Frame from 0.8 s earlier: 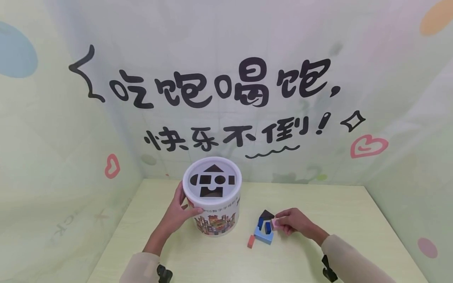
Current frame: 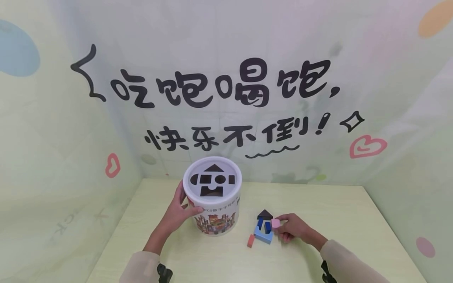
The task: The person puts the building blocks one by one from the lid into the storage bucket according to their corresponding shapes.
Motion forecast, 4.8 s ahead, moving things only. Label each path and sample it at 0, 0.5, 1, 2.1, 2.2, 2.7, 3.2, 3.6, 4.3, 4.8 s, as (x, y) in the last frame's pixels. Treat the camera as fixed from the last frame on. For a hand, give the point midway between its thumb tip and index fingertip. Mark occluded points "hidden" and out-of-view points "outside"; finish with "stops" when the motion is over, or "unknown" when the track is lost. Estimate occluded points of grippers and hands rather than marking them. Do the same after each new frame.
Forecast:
pink cube block: (276, 224) (276, 222) (275, 214) (263, 191) (262, 189) (252, 182) (239, 179) (231, 178) (218, 178) (210, 174)
right hand: (267, 226) (268, 224) (266, 217) (254, 194) (254, 192) (243, 185) (230, 182) (223, 182) (211, 183) (203, 181)

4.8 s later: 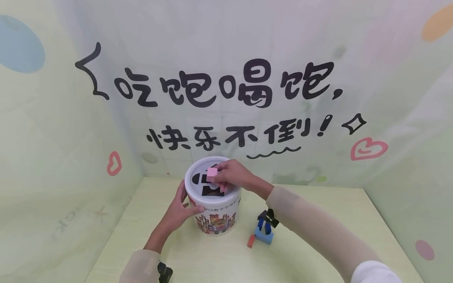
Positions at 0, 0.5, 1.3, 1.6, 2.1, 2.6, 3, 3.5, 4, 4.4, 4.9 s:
right hand: (205, 180) (200, 182) (203, 176) (206, 175) (215, 176) (228, 175) (241, 173) (251, 182) (257, 197) (260, 203) (261, 210)

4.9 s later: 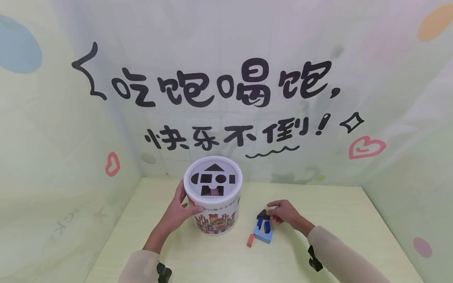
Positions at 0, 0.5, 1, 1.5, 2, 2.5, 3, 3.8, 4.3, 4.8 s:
dark brown triangular block: (263, 215) (263, 214) (264, 214) (265, 209) (266, 198) (267, 189) (263, 181) (249, 167) (236, 165) (227, 162)
right hand: (260, 210) (260, 215) (260, 216) (262, 213) (263, 201) (264, 192) (260, 185) (245, 171) (233, 169) (225, 167)

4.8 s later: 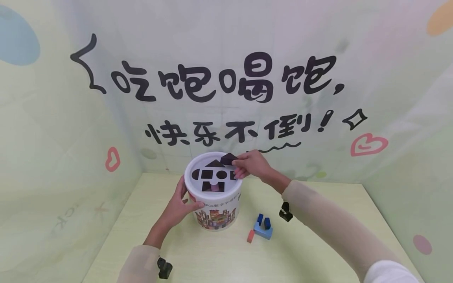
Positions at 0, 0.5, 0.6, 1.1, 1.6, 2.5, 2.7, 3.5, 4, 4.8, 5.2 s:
dark brown triangular block: (229, 159) (221, 159) (220, 159) (217, 160) hidden hidden hidden hidden hidden hidden hidden
right hand: (226, 163) (218, 165) (216, 165) (214, 165) (216, 166) (234, 163) (239, 162) (247, 182) (251, 197) (259, 214) (264, 223)

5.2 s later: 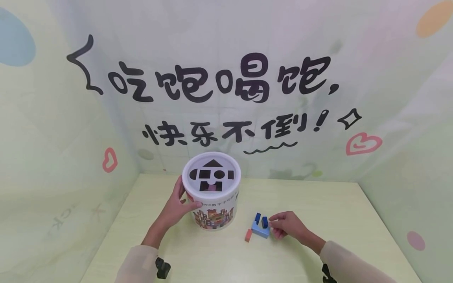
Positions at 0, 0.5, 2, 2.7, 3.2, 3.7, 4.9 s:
light blue arch block: (260, 230) (260, 230) (262, 210) (262, 189) (260, 175) (252, 169) (219, 179)
right hand: (262, 222) (262, 230) (262, 210) (263, 190) (261, 175) (252, 171) (221, 179)

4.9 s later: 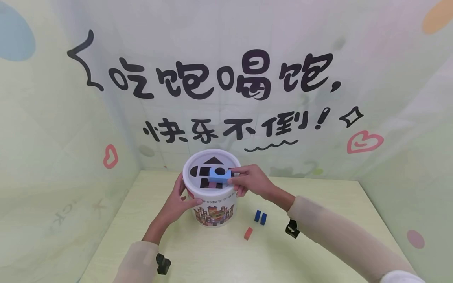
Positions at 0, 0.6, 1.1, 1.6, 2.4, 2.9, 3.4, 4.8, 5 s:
right hand: (222, 177) (216, 179) (214, 181) (220, 182) (232, 177) (244, 184) (250, 195) (256, 218) (256, 218)

